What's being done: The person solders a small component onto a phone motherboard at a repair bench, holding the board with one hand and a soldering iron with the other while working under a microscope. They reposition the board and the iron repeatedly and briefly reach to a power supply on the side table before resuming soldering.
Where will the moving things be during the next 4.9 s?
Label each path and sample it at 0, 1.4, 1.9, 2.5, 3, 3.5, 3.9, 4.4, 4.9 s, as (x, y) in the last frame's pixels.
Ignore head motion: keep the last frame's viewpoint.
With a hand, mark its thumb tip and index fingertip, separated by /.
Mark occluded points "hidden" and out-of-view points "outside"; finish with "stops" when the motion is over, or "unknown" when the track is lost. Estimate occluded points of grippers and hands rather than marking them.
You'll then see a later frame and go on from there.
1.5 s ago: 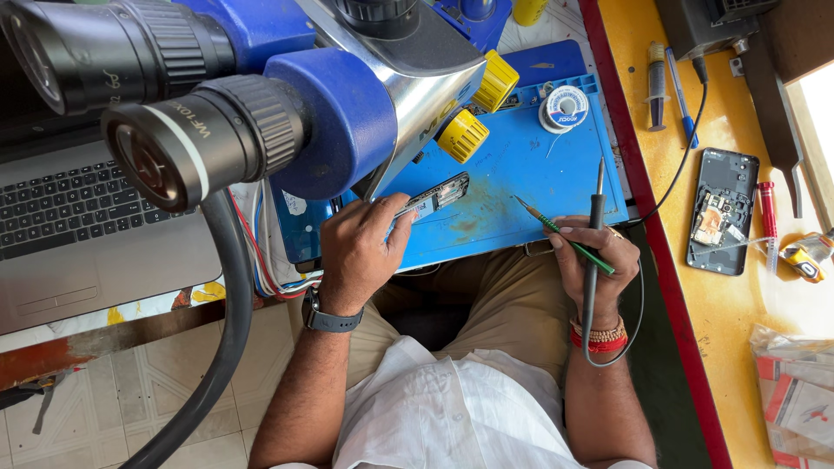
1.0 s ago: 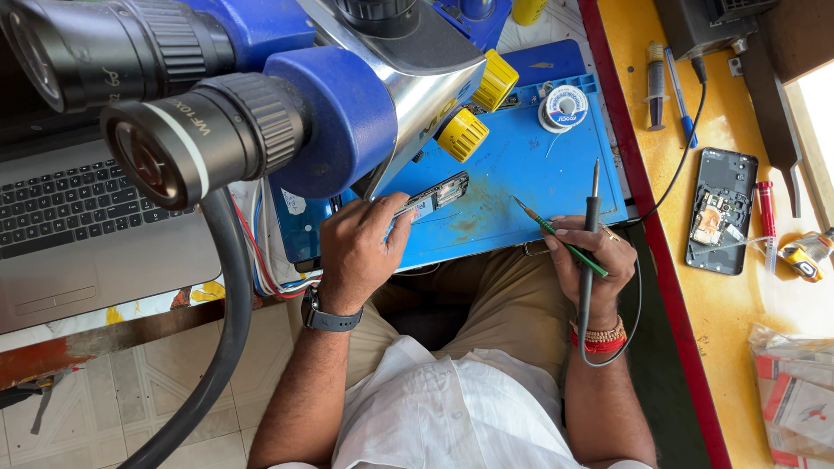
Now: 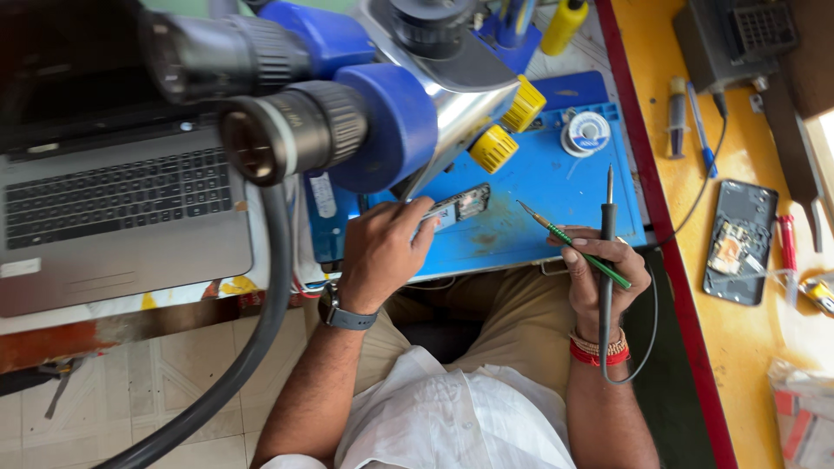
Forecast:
phone motherboard: (453, 210) (479, 235) (479, 229) (478, 229) (472, 227) (470, 225) (472, 228) (476, 228) (474, 221)
grey soldering iron: (607, 248) (594, 264) (566, 272) (609, 271) (599, 253) (564, 239) (645, 263) (732, 243) outside
green-handled precision knife: (577, 248) (566, 268) (536, 271) (583, 269) (577, 248) (543, 229) stops
left hand: (435, 221)/(427, 206) (462, 246)/(454, 236) (459, 240)/(456, 216) (460, 239)/(460, 220) (450, 239)/(450, 222) (448, 238)/(448, 220) (450, 240)/(449, 222) (452, 243)/(454, 225) (450, 239)/(450, 217)
right hand: (568, 258)/(582, 255) (550, 268)/(563, 263) (520, 275)/(530, 274) (568, 262)/(580, 263) (568, 247)/(572, 243) (555, 243)/(543, 228) (609, 266)/(615, 240) (737, 236)/(740, 241) outside

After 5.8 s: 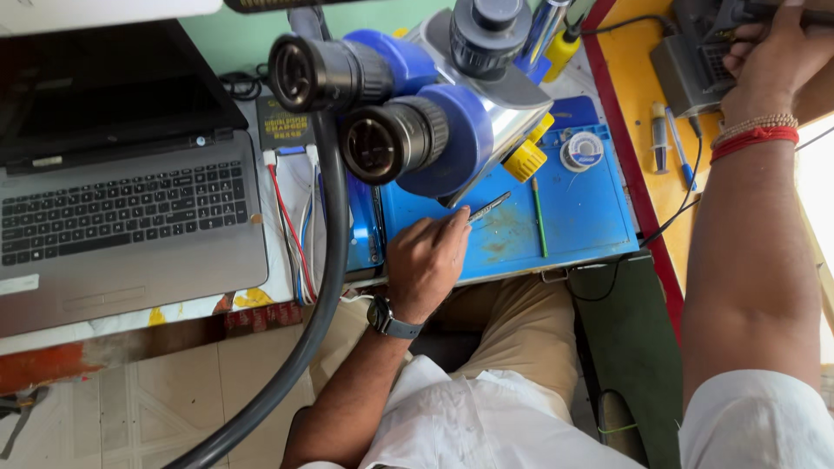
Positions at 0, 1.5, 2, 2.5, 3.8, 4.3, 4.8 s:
green-handled precision knife: (538, 215) (587, 221) (584, 259) (543, 273) stops
right hand: outside (583, 215)/(590, 215) (554, 243)/(559, 240) (520, 258)/(527, 254) stops

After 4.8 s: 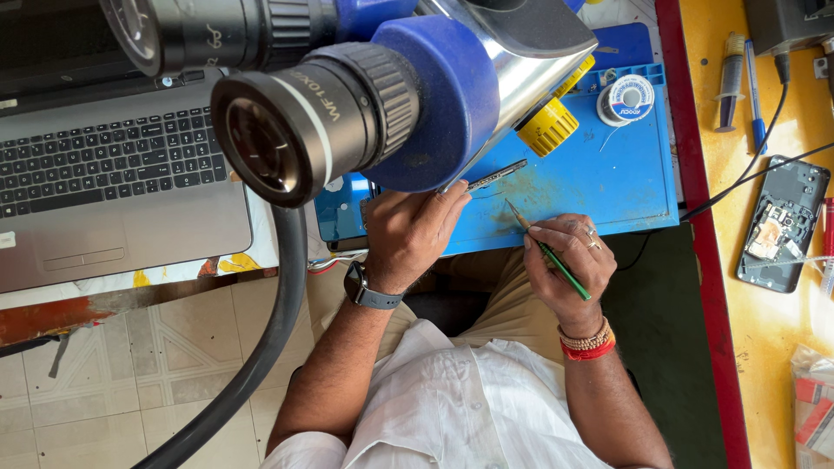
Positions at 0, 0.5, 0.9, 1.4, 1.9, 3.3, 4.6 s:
green-handled precision knife: (551, 253) (547, 251) (549, 253) (552, 265) (524, 250) (517, 247) (549, 242)
left hand: (467, 197)/(463, 180) (465, 198)/(464, 181) (466, 198)/(465, 181) (457, 189)/(469, 166) (459, 196)/(473, 166) (461, 202)/(494, 168) (465, 192)/(477, 161)
right hand: (527, 231)/(535, 232) (526, 229)/(533, 230) (528, 230)/(537, 231) (532, 228)/(544, 236) (506, 214)/(519, 221) (498, 213)/(510, 219) (531, 207)/(546, 214)

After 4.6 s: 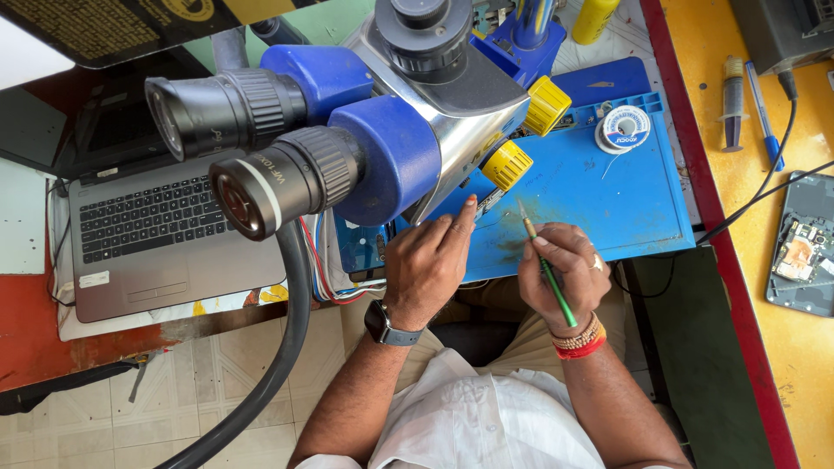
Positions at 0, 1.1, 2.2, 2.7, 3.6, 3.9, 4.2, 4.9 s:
phone motherboard: (485, 205) (494, 225) (504, 225) (504, 222) (494, 225) (498, 222) stops
green-handled precision knife: (549, 270) (554, 231) (562, 228) (585, 250) (533, 254) (528, 260) (534, 260) (547, 257)
left hand: (467, 226)/(474, 197) (474, 237)/(483, 221) (469, 247)/(490, 224) (471, 246)/(488, 227) (474, 245)/(487, 229) (472, 245)/(487, 227) (474, 245)/(487, 226) (467, 242)/(484, 223)
right hand: (530, 237)/(542, 243) (502, 225)/(527, 224) (510, 229)/(536, 218) (558, 241)/(559, 204) (497, 224)/(517, 254) (498, 222)/(514, 257) (499, 223)/(522, 253) (514, 225)/(538, 236)

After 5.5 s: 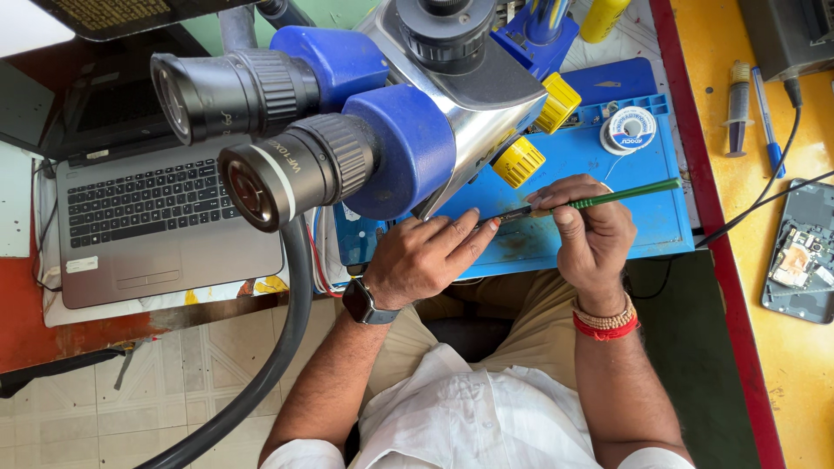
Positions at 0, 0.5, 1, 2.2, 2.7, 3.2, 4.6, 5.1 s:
phone motherboard: (506, 215) (503, 218) (503, 217) (502, 221) (507, 219) (507, 225) (487, 218) (487, 222)
green-handled precision knife: (602, 198) (583, 201) hidden (597, 210) (629, 231) (563, 185) (546, 182) (546, 182)
left hand: (472, 237)/(492, 221) (471, 239)/(491, 222) (471, 238)/(491, 222) (472, 239)/(490, 223) (474, 240)/(492, 226) (471, 239)/(496, 224) (464, 234)/(468, 206) (464, 235)/(469, 207)
right hand: (556, 210)/(548, 203) (539, 201)/(536, 203) unknown

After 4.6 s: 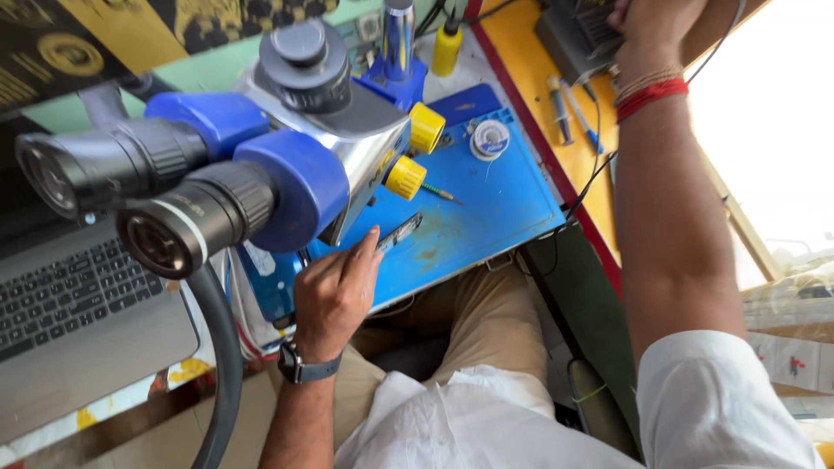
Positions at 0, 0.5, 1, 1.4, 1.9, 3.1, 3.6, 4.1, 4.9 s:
grey soldering iron: hidden (666, 141) (501, 268) (505, 274) (525, 300) (560, 299) (546, 299) (530, 311) (574, 234)

